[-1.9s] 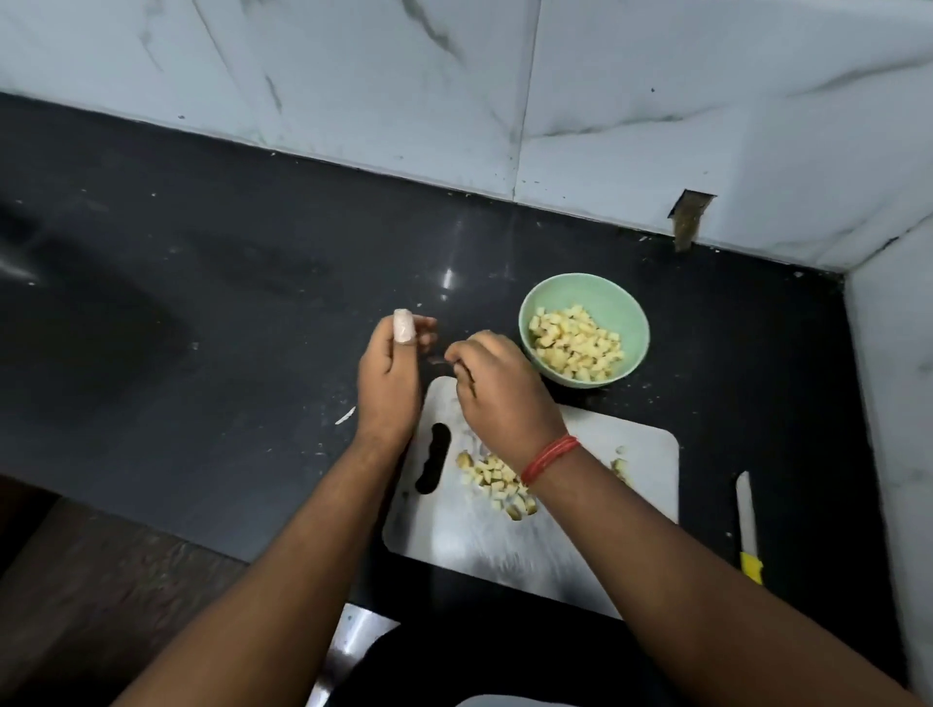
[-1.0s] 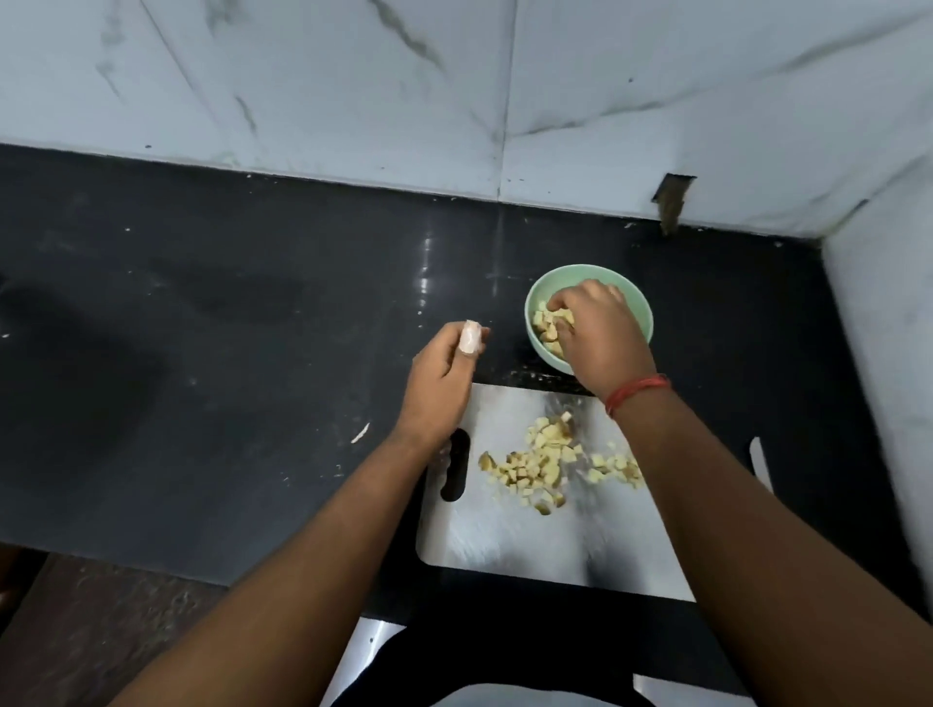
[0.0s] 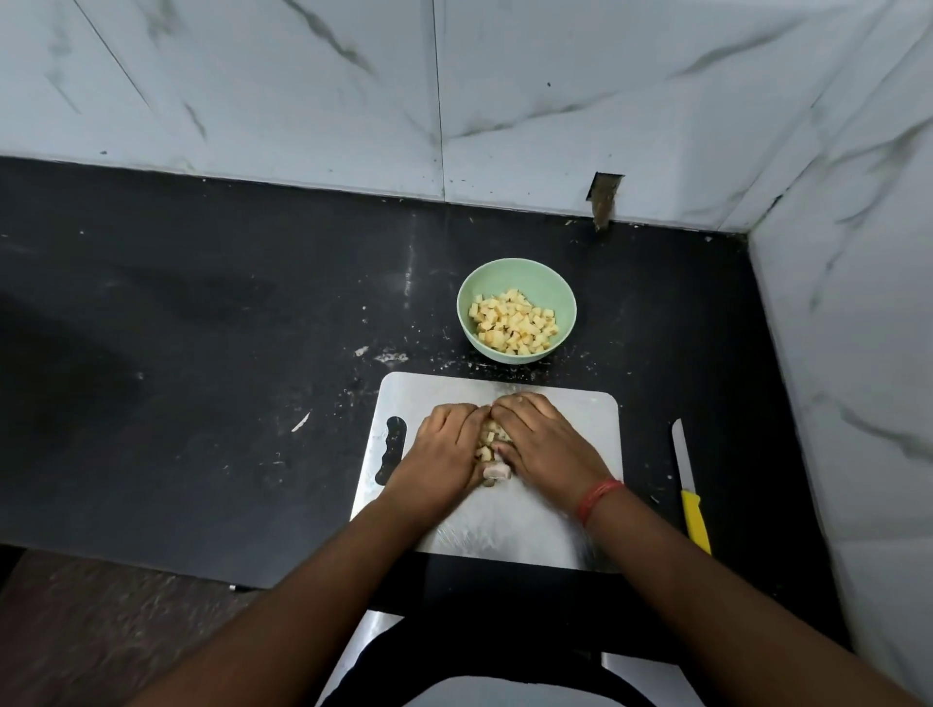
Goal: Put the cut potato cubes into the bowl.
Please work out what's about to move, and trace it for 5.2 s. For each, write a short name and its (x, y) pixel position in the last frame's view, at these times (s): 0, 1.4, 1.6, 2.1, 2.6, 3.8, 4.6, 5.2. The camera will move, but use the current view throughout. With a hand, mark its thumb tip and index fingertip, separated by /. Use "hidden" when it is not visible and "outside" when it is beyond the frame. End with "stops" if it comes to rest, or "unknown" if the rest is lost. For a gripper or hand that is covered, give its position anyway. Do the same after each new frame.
pile of potato cubes: (493, 445) (477, 446) (477, 446) (477, 446) (465, 449) (484, 444) (490, 450) (490, 450)
handful of potato cubes: hidden hidden hidden hidden hidden hidden (511, 406) (513, 306)
left hand: (492, 458)/(482, 408) (489, 269)/(507, 313) (509, 246)/(509, 287) (486, 241)/(513, 262) (433, 355)/(448, 372) (485, 453)/(471, 435) (486, 389)/(462, 425) (489, 230)/(506, 281)
right hand: (498, 439)/(494, 408) (536, 286)/(523, 307) (530, 286)/(515, 290) (549, 306)/(512, 277) (467, 399)/(483, 373) (489, 443)/(485, 425) (508, 406)/(512, 422) (523, 284)/(523, 297)

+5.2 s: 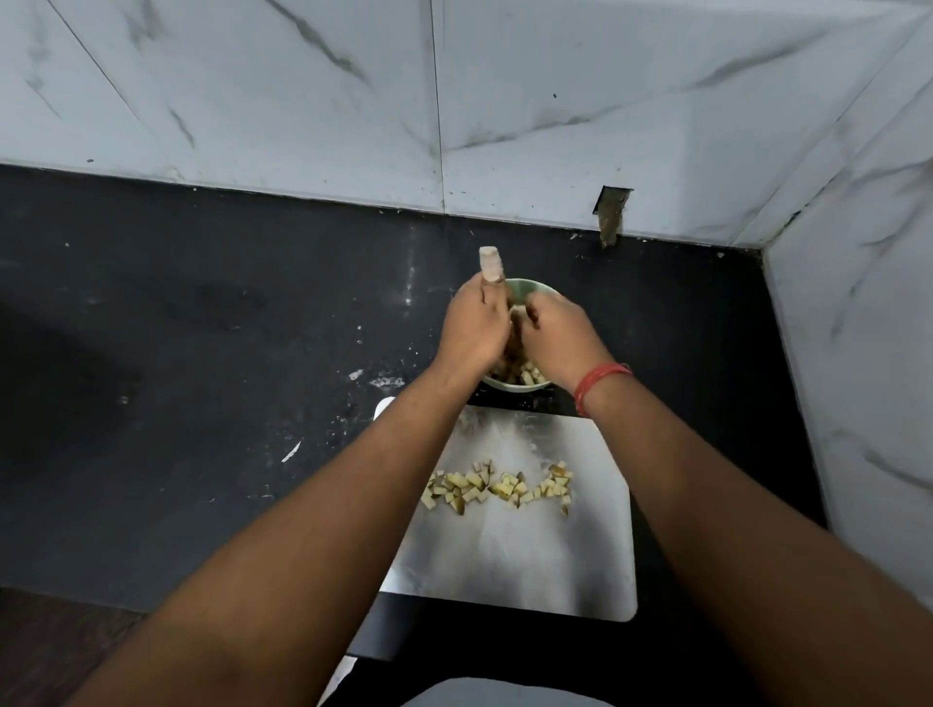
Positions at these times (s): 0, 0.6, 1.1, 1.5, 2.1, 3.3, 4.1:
pile of potato cubes: (493, 488) (493, 488) (493, 488) (501, 487) (498, 479) (492, 494) (511, 483)
left hand: (490, 255)/(508, 307) (470, 263)/(509, 264) (435, 361)/(455, 377) (474, 482)/(440, 465) (479, 492)/(471, 460) (478, 466)/(460, 471) (497, 416)/(470, 447)
right hand: (526, 309)/(525, 322) (511, 317)/(500, 307) (505, 448)/(496, 448) (545, 469)/(543, 462) (507, 495)/(498, 447) (501, 483)/(489, 462) (531, 461)/(532, 440)

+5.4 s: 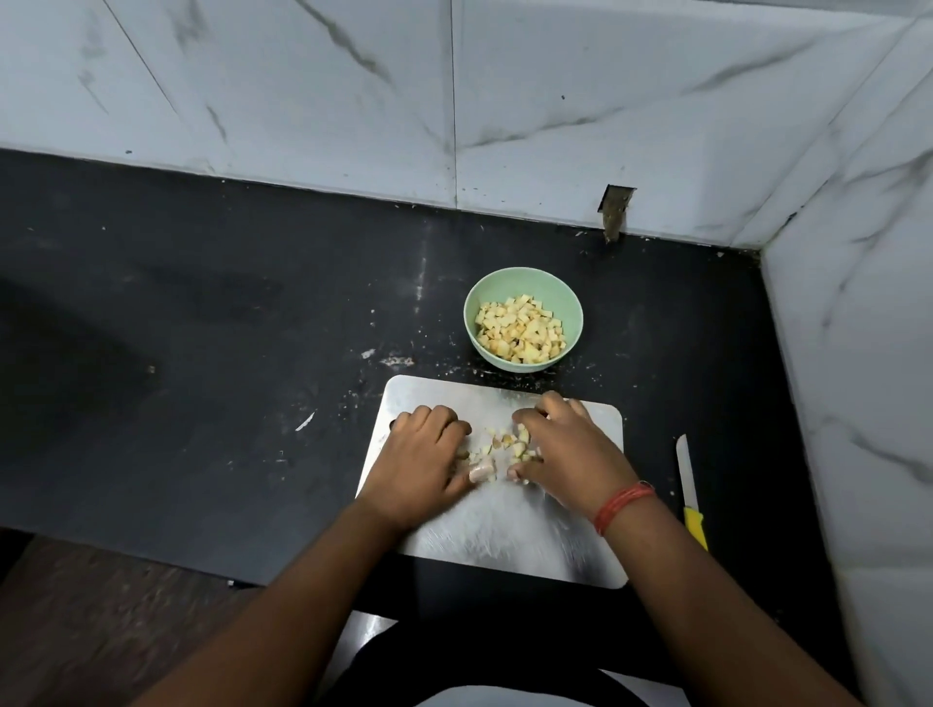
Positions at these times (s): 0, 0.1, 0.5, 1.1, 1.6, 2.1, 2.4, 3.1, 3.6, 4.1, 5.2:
pile of potato cubes: (506, 448) (502, 456) (488, 454) (485, 466) (485, 466) (485, 466) (467, 471) (483, 467) (477, 468) (506, 469) (504, 457)
left hand: (480, 463)/(461, 435) (482, 478)/(465, 442) (475, 480)/(462, 455) (496, 370)/(475, 406) (524, 246)/(500, 299) (446, 393)/(435, 421) (454, 420)/(442, 417) (450, 436)/(430, 435) (463, 474)/(465, 442) (467, 453)/(465, 448) (487, 469)/(469, 440)
right hand: (509, 465)/(512, 423) (507, 484)/(509, 420) (514, 454)/(501, 453) (525, 421)/(523, 410) (556, 314)/(532, 306) (479, 458)/(472, 448) (470, 456)/(466, 444) (504, 464)/(492, 439) (502, 462)/(486, 451) (517, 451)/(509, 447) (510, 469)/(500, 424)

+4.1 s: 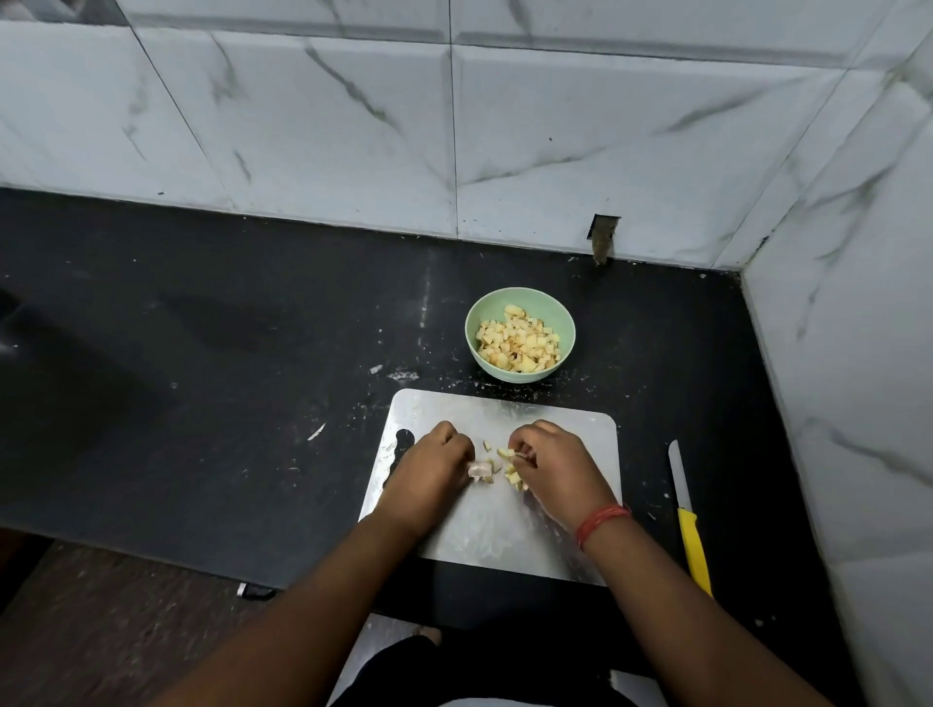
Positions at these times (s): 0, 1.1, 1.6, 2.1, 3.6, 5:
pile of potato cubes: (506, 468) (505, 458) (493, 465) (493, 463) (480, 469) (503, 474)
left hand: (470, 460)/(468, 455) (488, 475)/(471, 448) (488, 471)/(469, 464) (487, 471)/(464, 467) (493, 495)/(475, 450) (473, 471)/(463, 468)
right hand: (517, 456)/(510, 452) (511, 472)/(500, 431) (511, 467)/(490, 454) (506, 461)/(501, 460) (491, 467)/(480, 456) (518, 452)/(518, 447)

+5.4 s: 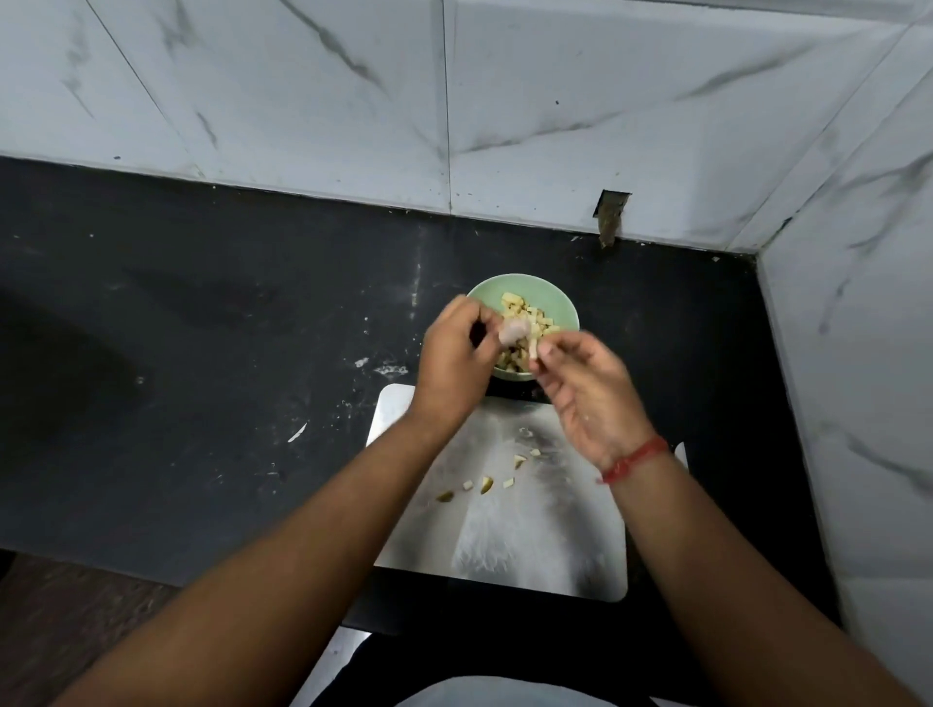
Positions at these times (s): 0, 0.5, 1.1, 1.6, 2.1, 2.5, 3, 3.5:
left hand: (519, 322)/(497, 338) (490, 389)/(471, 407) (455, 498)/(456, 479) (460, 489)/(459, 475) (523, 302)/(515, 300) (484, 420)/(472, 405) (481, 489)/(467, 476) (476, 471)/(476, 465)
right hand: (541, 350)/(544, 344) (528, 400)/(520, 399) (519, 493)/(497, 486) (513, 473)/(504, 472) (547, 328)/(544, 315) (529, 421)/(514, 416) (515, 489)/(497, 485) (515, 480)/(508, 480)

